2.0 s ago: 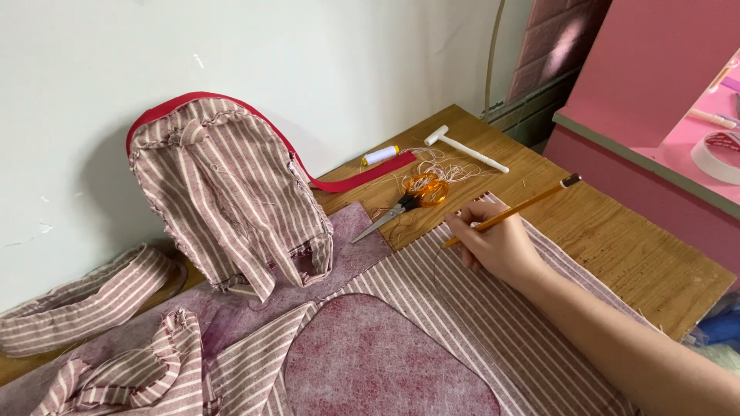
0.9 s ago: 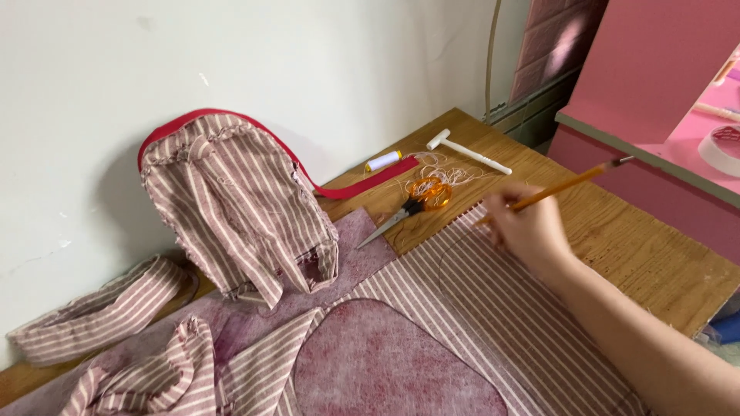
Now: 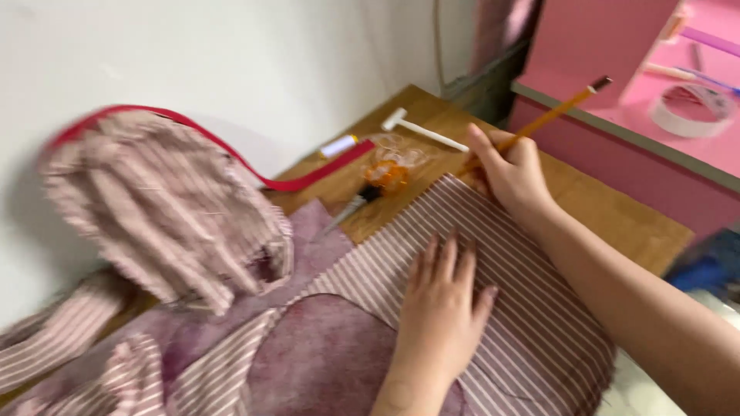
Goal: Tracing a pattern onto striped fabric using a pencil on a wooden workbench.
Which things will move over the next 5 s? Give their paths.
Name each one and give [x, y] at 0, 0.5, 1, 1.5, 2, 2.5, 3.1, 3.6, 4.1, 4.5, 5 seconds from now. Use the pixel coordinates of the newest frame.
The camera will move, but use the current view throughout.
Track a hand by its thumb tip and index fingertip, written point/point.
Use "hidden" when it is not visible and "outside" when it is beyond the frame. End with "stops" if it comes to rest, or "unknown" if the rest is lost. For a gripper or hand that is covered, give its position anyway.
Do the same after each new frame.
orange pencil with dark end cap: [534, 126] [530, 148] [527, 135] [520, 141] [568, 128] [575, 123] [543, 155] [552, 152] [545, 156] [546, 156] [559, 132]
right hand: [471, 126]/[472, 166] [449, 161]/[459, 174] [442, 174]/[469, 186] [453, 181]/[480, 191] [474, 143]/[489, 165] [500, 126]/[492, 164] [472, 171]/[495, 196] [481, 170]/[487, 189] [479, 171]/[489, 194] [481, 174]/[491, 198] [496, 143]/[493, 183]

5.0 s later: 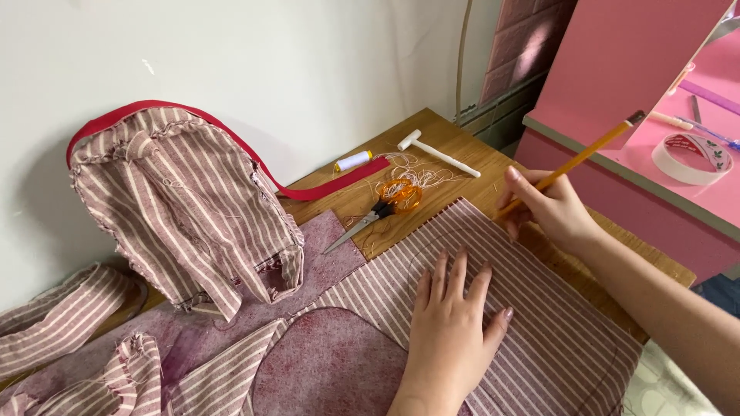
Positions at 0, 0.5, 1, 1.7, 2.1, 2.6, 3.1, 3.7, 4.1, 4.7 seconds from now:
orange pencil with dark end cap: [569, 166] [536, 165] [534, 166] [534, 166] [569, 160] [560, 180] [557, 181] [600, 193] [589, 198] [579, 204]
left hand: [511, 308]/[487, 267] [514, 312]/[501, 269] [518, 311]/[501, 270] [515, 313]/[499, 270] [512, 314]/[497, 275] [514, 313]/[498, 272] [513, 315]/[496, 272] [523, 324]/[518, 285] [544, 325]/[528, 281] [544, 325]/[524, 281]
right hand: [508, 170]/[501, 208] [480, 183]/[495, 216] [479, 182]/[497, 218] [481, 182]/[499, 218] [494, 180]/[512, 206] [493, 197]/[510, 225] [495, 204]/[519, 229] [517, 198]/[516, 208] [514, 216]/[526, 221] [517, 211]/[531, 240]

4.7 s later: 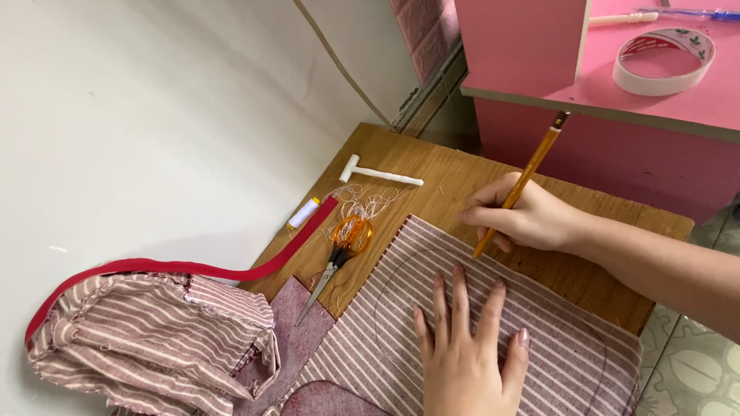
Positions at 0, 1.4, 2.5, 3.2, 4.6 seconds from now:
orange pencil with dark end cap: [521, 185] [566, 199] [565, 199] [595, 207] [590, 207]
left hand: [525, 333]/[498, 284] [516, 321]/[471, 266] [517, 320]/[470, 266] [516, 323]/[489, 269] [519, 326]/[489, 270]
right hand: [458, 217]/[486, 241] [482, 225]/[526, 250] [488, 233]/[521, 256] [501, 236]/[547, 260] [525, 245]/[555, 265]

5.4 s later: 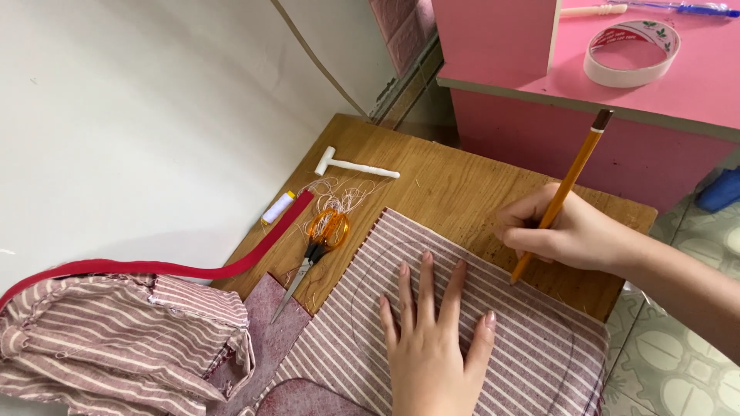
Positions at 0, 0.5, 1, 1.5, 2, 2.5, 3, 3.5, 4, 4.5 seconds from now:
orange pencil with dark end cap: [561, 198] [605, 210] [606, 212] [609, 210] [610, 211] [610, 209] [611, 212] [610, 213] [556, 188] [552, 199]
left hand: [491, 316]/[462, 261] [493, 318]/[461, 261] [493, 317]/[460, 260] [493, 315]/[460, 258] [493, 316]/[460, 260] [493, 316]/[460, 260] [494, 317]/[461, 260] [494, 317]/[460, 261] [491, 315]/[443, 261] [491, 315]/[443, 260]
right hand: [503, 237]/[540, 249] [506, 250]/[559, 260] [517, 245]/[572, 249] [528, 250]/[581, 249] [537, 255]/[580, 261] [530, 244]/[578, 258] [531, 249]/[579, 259] [534, 254]/[583, 261] [488, 201]/[480, 237] [465, 234]/[481, 261]

